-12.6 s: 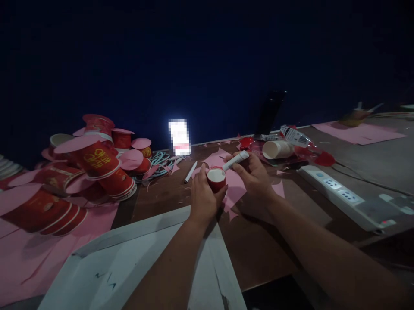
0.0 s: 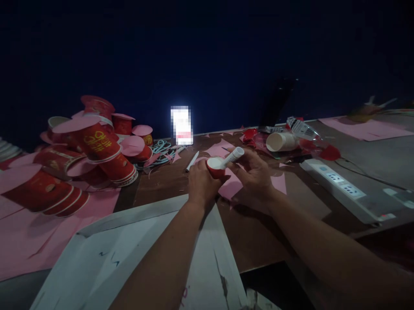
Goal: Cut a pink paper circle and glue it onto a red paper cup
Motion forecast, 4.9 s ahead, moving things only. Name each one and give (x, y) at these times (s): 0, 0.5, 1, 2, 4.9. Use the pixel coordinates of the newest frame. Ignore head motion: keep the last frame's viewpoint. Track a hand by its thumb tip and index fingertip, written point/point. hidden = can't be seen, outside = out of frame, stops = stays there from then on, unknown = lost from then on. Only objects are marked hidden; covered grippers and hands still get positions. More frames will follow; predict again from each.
white glue tube: (233, 157) (238, 152) (244, 151) (246, 151) (238, 154)
right hand: (229, 165)/(229, 152) (234, 159)/(234, 151) (237, 157)/(241, 150) (239, 154)/(242, 152) (233, 158)/(235, 156)

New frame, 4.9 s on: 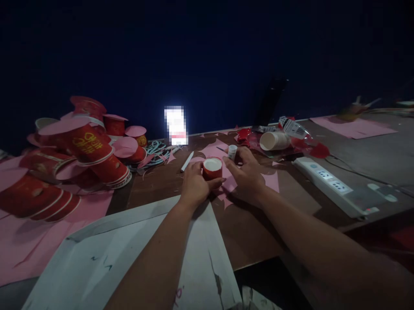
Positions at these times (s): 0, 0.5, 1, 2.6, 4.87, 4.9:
white glue tube: (232, 153) (233, 154) (234, 150) (233, 152) (218, 144) (225, 140)
right hand: (226, 158)/(228, 156) (226, 161)/(226, 146) (228, 155)/(228, 143) (225, 158)/(226, 153) (214, 149)/(214, 145) (218, 145)/(217, 140)

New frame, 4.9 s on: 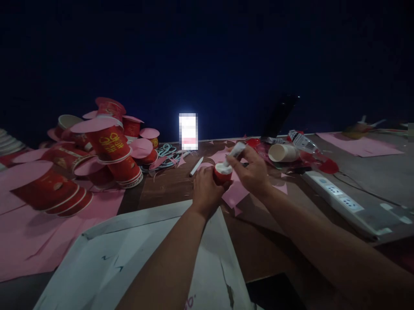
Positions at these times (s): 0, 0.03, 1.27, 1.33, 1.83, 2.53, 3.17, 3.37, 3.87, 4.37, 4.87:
small red paper cup: (223, 174) (223, 174) (220, 173) (220, 173) (217, 171) (218, 171) (218, 171) (218, 171) (218, 166) (219, 169) (223, 172)
white glue tube: (235, 152) (243, 149) (227, 160) (229, 160) (245, 158) (241, 159) (243, 158) (243, 158) (253, 154) stops
right hand: (231, 157)/(230, 153) (236, 154)/(234, 149) (226, 164)/(223, 154) (228, 164)/(226, 153) (238, 162)/(240, 155) (236, 164)/(235, 158) (236, 163)/(237, 156) (237, 162)/(237, 156) (248, 157)/(251, 147) (248, 159)/(252, 147) (246, 157)/(248, 144)

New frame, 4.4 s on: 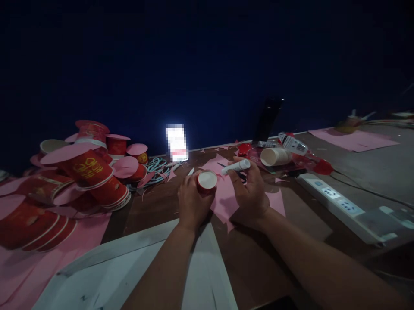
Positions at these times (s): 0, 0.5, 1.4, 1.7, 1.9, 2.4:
left hand: (213, 188)/(204, 172) (219, 193)/(208, 178) stops

